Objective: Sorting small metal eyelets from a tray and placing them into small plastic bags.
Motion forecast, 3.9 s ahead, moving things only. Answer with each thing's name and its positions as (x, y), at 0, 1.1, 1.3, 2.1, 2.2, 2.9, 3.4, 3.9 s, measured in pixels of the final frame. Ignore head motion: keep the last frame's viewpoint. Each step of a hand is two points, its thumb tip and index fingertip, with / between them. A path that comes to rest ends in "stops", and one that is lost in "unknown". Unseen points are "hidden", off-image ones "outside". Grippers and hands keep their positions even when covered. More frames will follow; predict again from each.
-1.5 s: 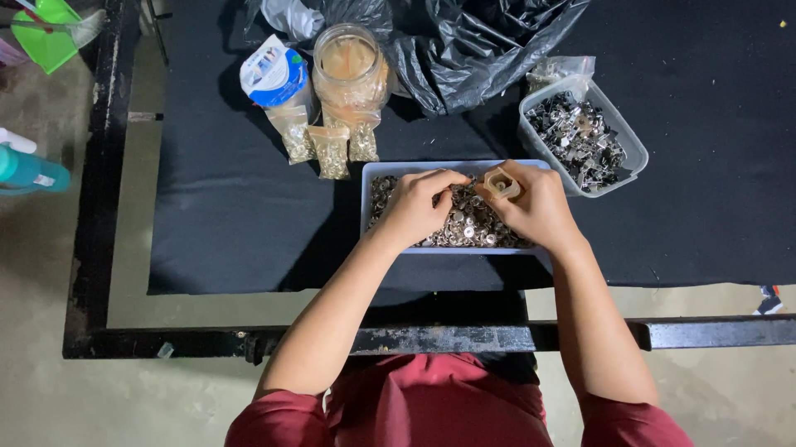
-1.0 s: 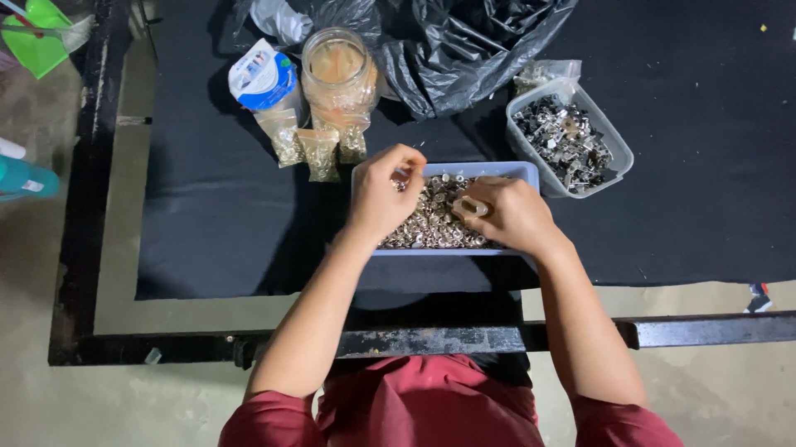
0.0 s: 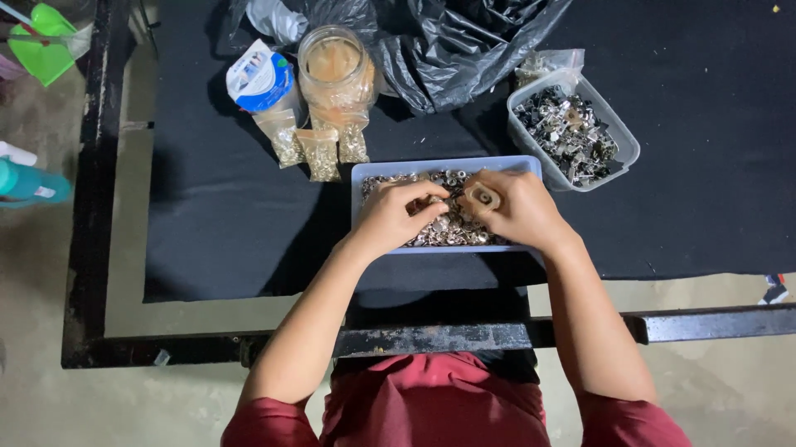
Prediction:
small clear plastic zip bag: (484, 197) (497, 211) (488, 198) (533, 184) (530, 187) (488, 209) (480, 196) (492, 192)
left hand: (442, 205)/(450, 194) (441, 218)/(438, 205) (441, 210)/(437, 206) (513, 238)/(502, 224) (509, 238)/(499, 218) (443, 190)/(457, 181) (417, 193)/(431, 187) (429, 198)/(432, 191)
right hand: (468, 202)/(462, 189) (469, 221)/(454, 219) (483, 230)/(460, 186) (524, 182)/(513, 177) (522, 184)/(510, 177) (470, 222)/(463, 214) (479, 207)/(472, 192) (462, 199)/(461, 183)

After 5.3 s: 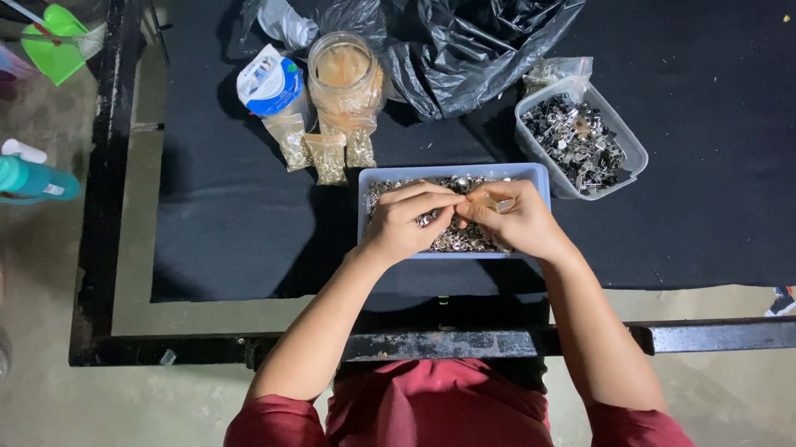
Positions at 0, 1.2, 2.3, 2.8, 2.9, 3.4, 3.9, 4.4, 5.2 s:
small clear plastic zip bag: (499, 204) (470, 196) (432, 189) (409, 180) (406, 182) (411, 188) (411, 185) (408, 184) (413, 190)
left hand: (454, 203)/(466, 202) (460, 206)/(446, 161) (450, 199)/(454, 191) (427, 186)/(424, 184) (424, 191)/(416, 186) (425, 192)/(420, 188) (424, 190)/(419, 187) (423, 186)/(420, 182) (428, 198)/(424, 183)
right hand: (456, 206)/(458, 211) (453, 202)/(462, 182) (451, 230)/(444, 218) (449, 232)/(447, 223) (444, 239)/(445, 227) (427, 237)/(423, 222) (435, 224)/(435, 214) (438, 227)/(438, 210) (445, 214)/(447, 209)

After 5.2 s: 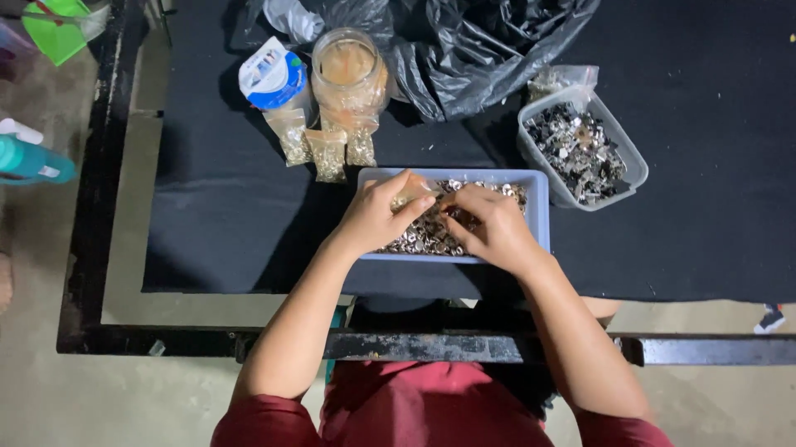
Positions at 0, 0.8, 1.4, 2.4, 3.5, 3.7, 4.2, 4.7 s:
small clear plastic zip bag: (412, 191) (415, 192) (414, 194) (413, 189) (414, 187) (415, 188) (418, 209) (411, 207)
left hand: (427, 201)/(423, 185) (431, 204)/(421, 175) (433, 204)/(422, 175) (422, 196)/(420, 187) (423, 195)/(421, 189) (424, 196)/(422, 190) (440, 215)/(433, 198) (427, 212)/(431, 198)
right hand: (443, 217)/(446, 212) (440, 216)/(439, 210) (442, 218)/(439, 212) (431, 245)/(429, 210) (453, 203)/(443, 199) (448, 202)/(443, 198) (444, 208)/(439, 211) (451, 200)/(451, 195)

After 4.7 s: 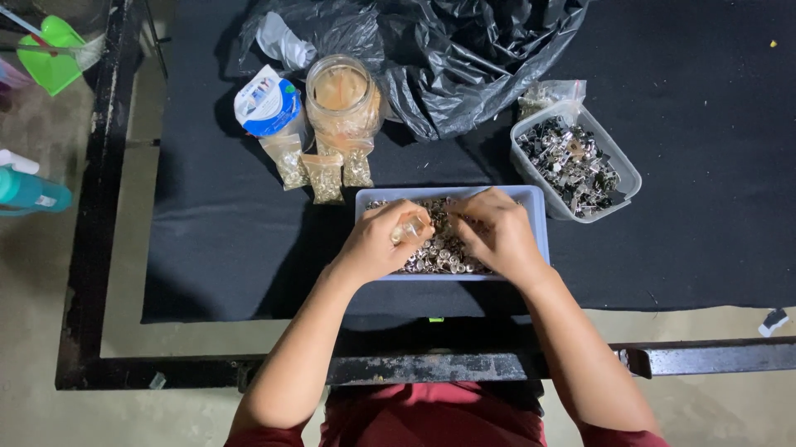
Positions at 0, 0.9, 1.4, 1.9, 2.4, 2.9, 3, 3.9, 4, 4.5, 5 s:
small clear plastic zip bag: (410, 230) (407, 226) (419, 239) (422, 247) (421, 246) (422, 253) (422, 254) (418, 230) (421, 229) (431, 228) (425, 220)
left hand: (427, 234)/(429, 220) (426, 223)/(428, 212) (434, 233)/(438, 220) (438, 235)/(443, 228) (440, 243)/(446, 226) (439, 246)/(450, 230) (439, 247)/(451, 229) (439, 242)/(435, 212) (433, 246)/(434, 210) (436, 240)/(436, 223) (434, 225)/(439, 201)
right hand: (450, 222)/(450, 216) (440, 229)/(436, 217) (445, 218)/(438, 215) (441, 229)/(433, 234) (442, 231)/(435, 226) (444, 237)/(441, 229) (443, 238)/(442, 230) (457, 209)/(449, 205) (455, 216)/(449, 211) (447, 224)/(446, 224) (455, 211)/(459, 205)

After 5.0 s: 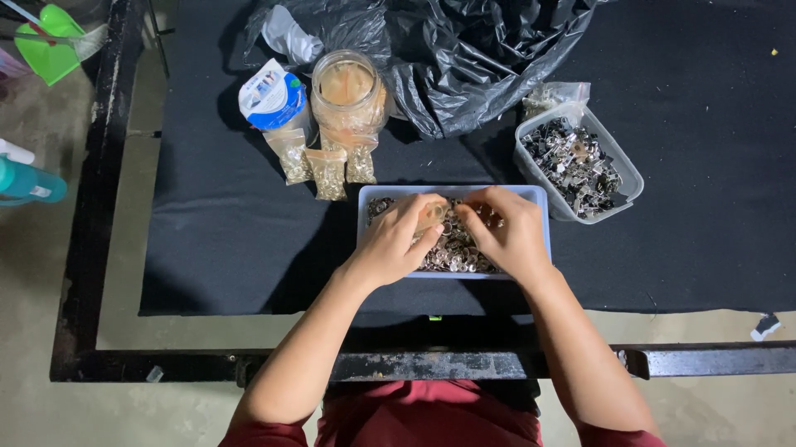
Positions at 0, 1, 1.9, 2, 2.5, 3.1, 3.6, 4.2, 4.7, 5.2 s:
small clear plastic zip bag: (429, 217) (429, 217) (418, 203) (414, 201) (425, 216) (431, 231) (427, 215) (417, 208) (451, 222) (562, 203)
left hand: (438, 223)/(444, 198) (442, 227)/(440, 198) (430, 208)/(427, 190) (428, 205)/(424, 190) (441, 224)/(432, 208) (447, 244)/(440, 224) (439, 222)/(436, 207) (433, 213)/(423, 194) (472, 238)/(457, 202) (500, 232)/(497, 222)
right hand: (459, 209)/(463, 202) (446, 238)/(448, 217) (454, 226)/(442, 221) (455, 223)/(445, 220) (455, 215)/(449, 214) (451, 221)/(448, 217) (456, 214)/(452, 210) (463, 217)/(459, 203) (453, 240)/(443, 189) (522, 199)/(543, 187)

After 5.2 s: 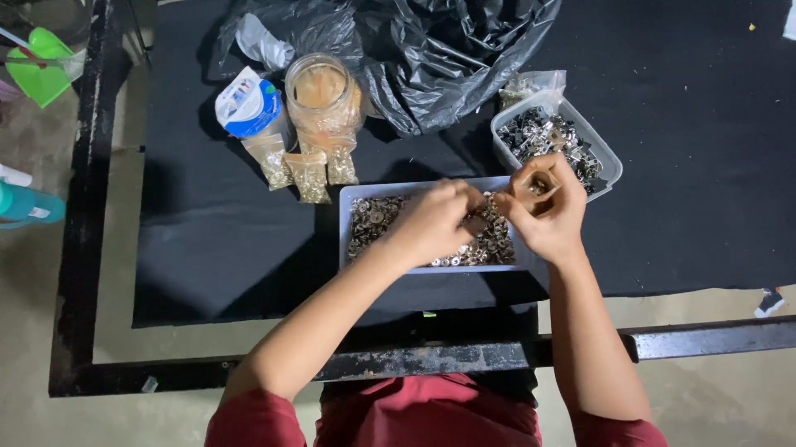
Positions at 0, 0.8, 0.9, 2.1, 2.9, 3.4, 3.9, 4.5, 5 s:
small clear plastic zip bag: (536, 191) (492, 208) (478, 208) (459, 216) (457, 228) (454, 228) (476, 200) (508, 185) (477, 202)
left hand: (480, 224)/(478, 214) (451, 226)/(452, 219) (435, 227)/(442, 218) (406, 218)/(416, 211) (424, 229)/(436, 222) (420, 228)/(433, 218) (412, 224)/(433, 217) (488, 254)/(476, 239) (445, 232)/(451, 229)
right hand: (497, 189)/(517, 176) (476, 197)/(474, 200) (462, 206)/(458, 203) (447, 229)/(445, 208) (434, 232)/(448, 234) (428, 238)/(435, 232) (464, 214)/(470, 184) (496, 184)/(491, 172) (464, 212)/(462, 197)

